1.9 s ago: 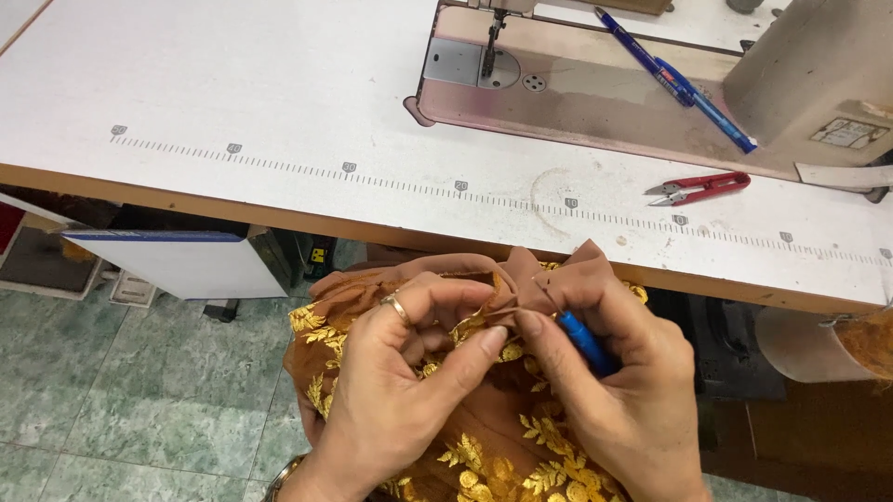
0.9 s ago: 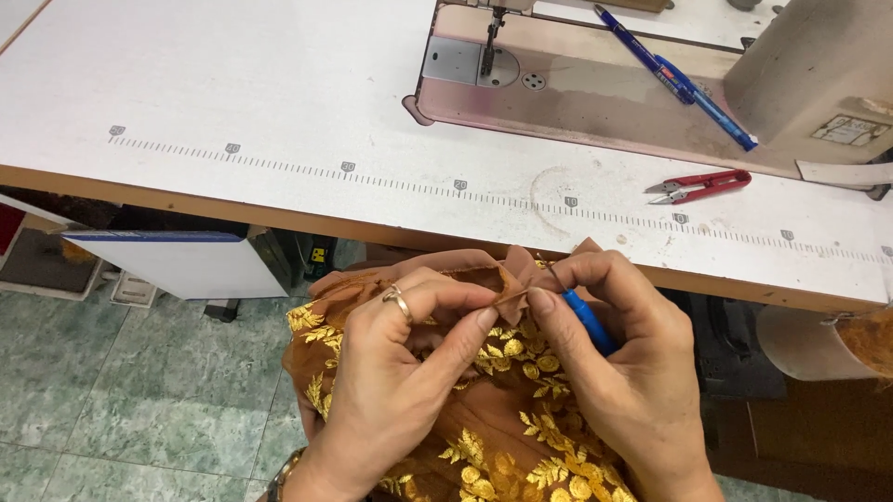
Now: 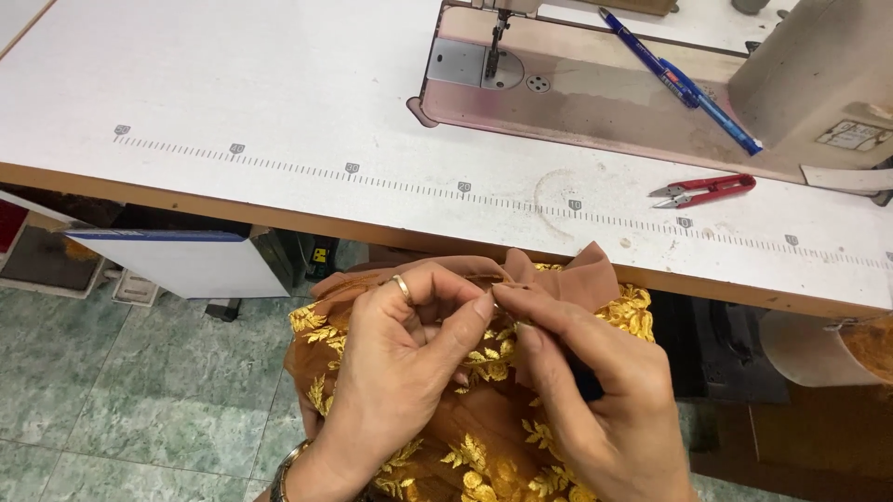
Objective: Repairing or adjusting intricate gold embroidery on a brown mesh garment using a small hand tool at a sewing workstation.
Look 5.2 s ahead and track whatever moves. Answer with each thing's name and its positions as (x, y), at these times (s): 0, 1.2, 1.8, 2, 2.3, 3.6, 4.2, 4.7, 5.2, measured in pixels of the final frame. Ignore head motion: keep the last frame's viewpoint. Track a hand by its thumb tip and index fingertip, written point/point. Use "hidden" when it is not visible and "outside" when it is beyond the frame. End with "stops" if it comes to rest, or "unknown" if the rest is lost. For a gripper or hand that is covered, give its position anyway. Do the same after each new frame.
blue-handled seam ripper: (582, 374) (584, 368) (586, 370) (597, 345) (591, 316) hidden (581, 370) stops
left hand: (489, 302)/(487, 309) (486, 311)/(493, 315) (488, 314)/(492, 325) (487, 315)/(491, 321) (488, 322)/(496, 319) (480, 315)/(489, 315) stops
right hand: (525, 335)/(499, 296) (526, 325)/(493, 301) (528, 330)/(494, 305) (545, 322)/(518, 291) (522, 325)/(518, 261) (556, 330)/(519, 302) (525, 339)/(497, 302) (523, 338)/(497, 304) (521, 331)/(499, 310)

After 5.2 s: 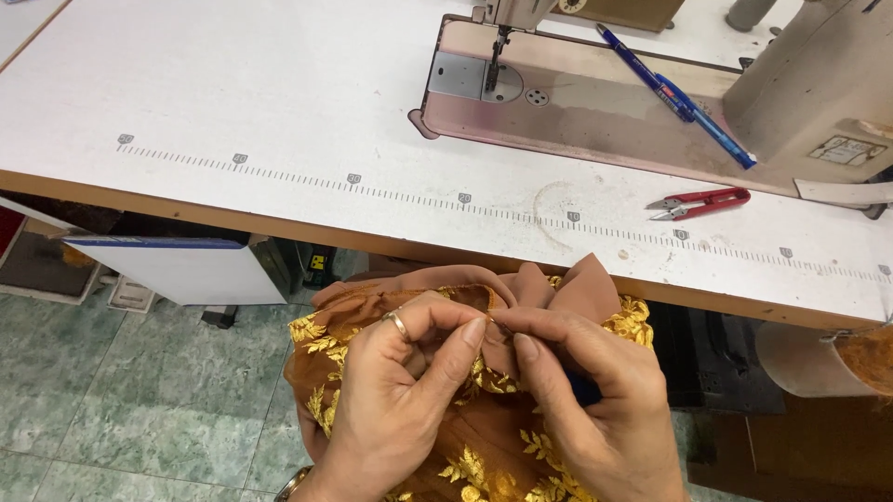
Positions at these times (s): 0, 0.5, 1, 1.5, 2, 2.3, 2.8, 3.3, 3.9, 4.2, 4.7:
blue-handled seam ripper: (578, 382) (579, 383) (583, 384) (581, 387) (580, 384) (584, 380) (581, 384) (586, 380) (582, 386) (599, 379) (570, 353)
left hand: (475, 329)/(486, 334) (473, 328)/(486, 336) (479, 328)/(490, 335) (479, 326)/(490, 338) (482, 328)/(492, 339) (481, 328)/(492, 337) (478, 327)/(491, 337) (480, 330)/(489, 335) (481, 331)/(490, 338) (485, 333)/(495, 339) (496, 343)/(503, 344)
right hand: (520, 343)/(499, 322) (522, 348)/(495, 318) (527, 343)/(502, 320) (524, 347)/(502, 317) (522, 344)/(497, 321) (527, 339)/(499, 323) (524, 347)/(497, 318) (531, 339)/(506, 322) (526, 351)/(501, 327) (539, 338)/(519, 319) (513, 330)/(530, 341)

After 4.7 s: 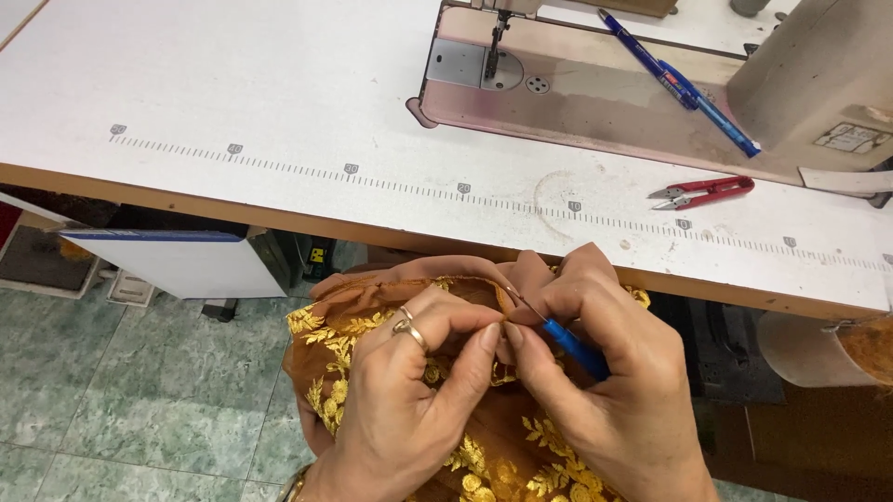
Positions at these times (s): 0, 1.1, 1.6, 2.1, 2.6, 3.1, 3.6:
blue-handled seam ripper: (569, 343) (562, 340) (575, 357) (589, 374) (586, 374) (592, 368) (588, 375)
right hand: (511, 321)/(529, 331) (509, 328)/(527, 327) (574, 300)/(557, 298) (526, 344)/(503, 315) (524, 345)/(504, 314) (529, 330)/(509, 326) (524, 341)/(502, 319)

